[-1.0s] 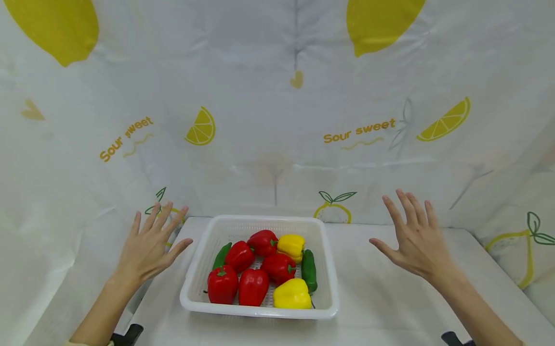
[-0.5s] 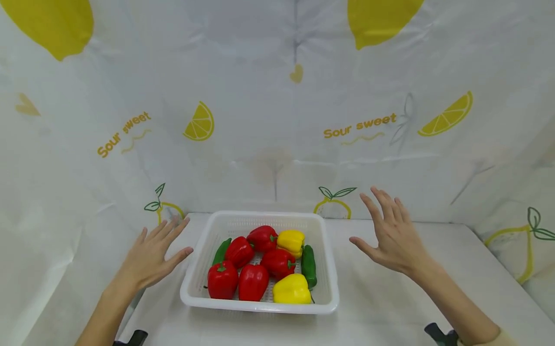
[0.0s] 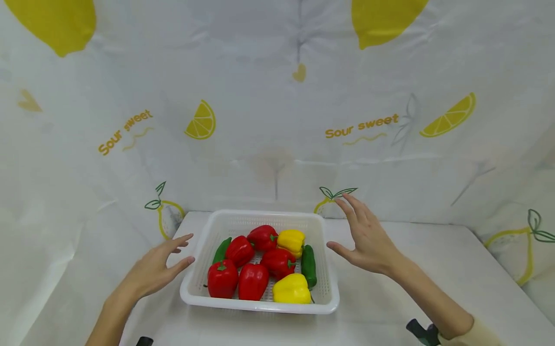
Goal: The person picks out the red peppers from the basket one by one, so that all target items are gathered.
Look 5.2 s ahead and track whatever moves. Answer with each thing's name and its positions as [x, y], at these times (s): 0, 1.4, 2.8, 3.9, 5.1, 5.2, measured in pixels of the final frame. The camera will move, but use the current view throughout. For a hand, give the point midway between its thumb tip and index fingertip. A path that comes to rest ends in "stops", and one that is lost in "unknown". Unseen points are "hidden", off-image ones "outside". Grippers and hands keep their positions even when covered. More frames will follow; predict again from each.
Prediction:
red bell pepper: [278, 262] [278, 262] [277, 261] [281, 261] [288, 238] [290, 234]
left hand: [199, 249] [202, 266] stops
right hand: [338, 223] [281, 235] [281, 258] [283, 261] [292, 233] [294, 228]

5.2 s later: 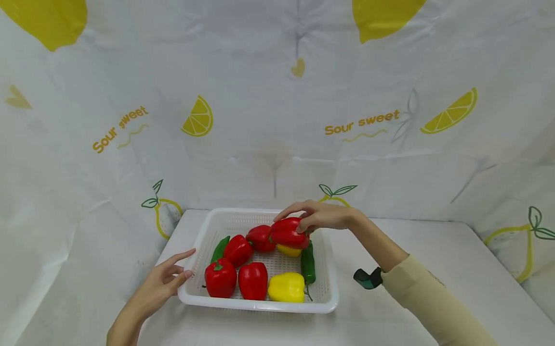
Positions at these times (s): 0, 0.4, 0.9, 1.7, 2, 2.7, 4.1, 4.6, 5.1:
red bell pepper: [289, 233] [297, 228] [306, 225] [316, 224] [320, 223] [325, 217] [358, 212] [365, 224] [366, 231]
right hand: [293, 227] [303, 220] [309, 216] [318, 213] [321, 223] [330, 215] [360, 215] [367, 226] [371, 232]

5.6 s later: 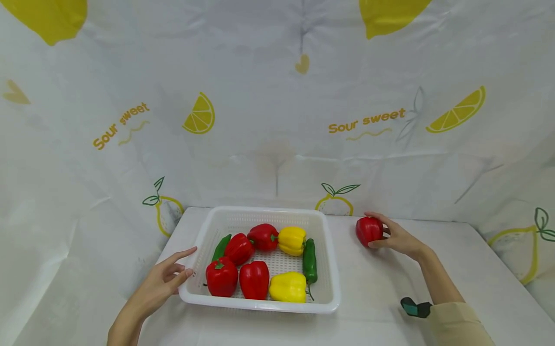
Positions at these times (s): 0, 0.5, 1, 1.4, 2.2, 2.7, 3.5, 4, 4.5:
red bell pepper: [264, 236] [264, 236] [264, 236] [264, 236] [264, 236] [264, 236] [262, 239] [261, 237] [265, 222]
right hand: [374, 230] [379, 224] [366, 212] [342, 204] [289, 213] [270, 224] [265, 238] [267, 235] [271, 220]

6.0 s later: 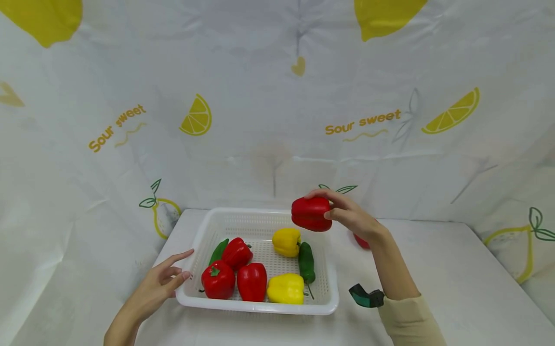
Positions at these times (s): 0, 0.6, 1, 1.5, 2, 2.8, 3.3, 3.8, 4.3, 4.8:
red bell pepper: [311, 213] [325, 214] [330, 211] [336, 206] [347, 207] [357, 204] [376, 209] [392, 214] [396, 227] [391, 232]
right hand: [322, 209] [333, 210] [340, 209] [346, 204] [353, 203] [364, 204] [377, 210] [394, 216] [398, 227] [395, 232]

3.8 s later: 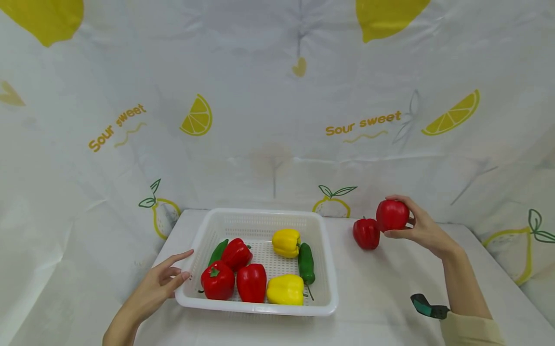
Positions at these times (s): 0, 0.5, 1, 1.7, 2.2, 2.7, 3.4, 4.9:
red bell pepper: [392, 215] [396, 228] [391, 233] stops
right hand: [394, 218] [398, 229] [394, 233] [398, 227] [399, 217] [382, 210] [344, 206] [256, 242]

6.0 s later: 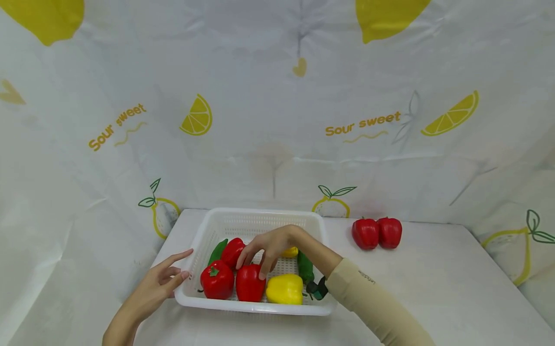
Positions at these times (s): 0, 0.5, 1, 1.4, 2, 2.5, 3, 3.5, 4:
red bell pepper: [251, 284] [251, 284] [252, 276] [253, 261] [267, 233] [285, 226] [301, 225] [321, 223] [338, 221]
right hand: [255, 277] [256, 282] [257, 272] [259, 257] [276, 228] [294, 220] [307, 220] [332, 218] [346, 220]

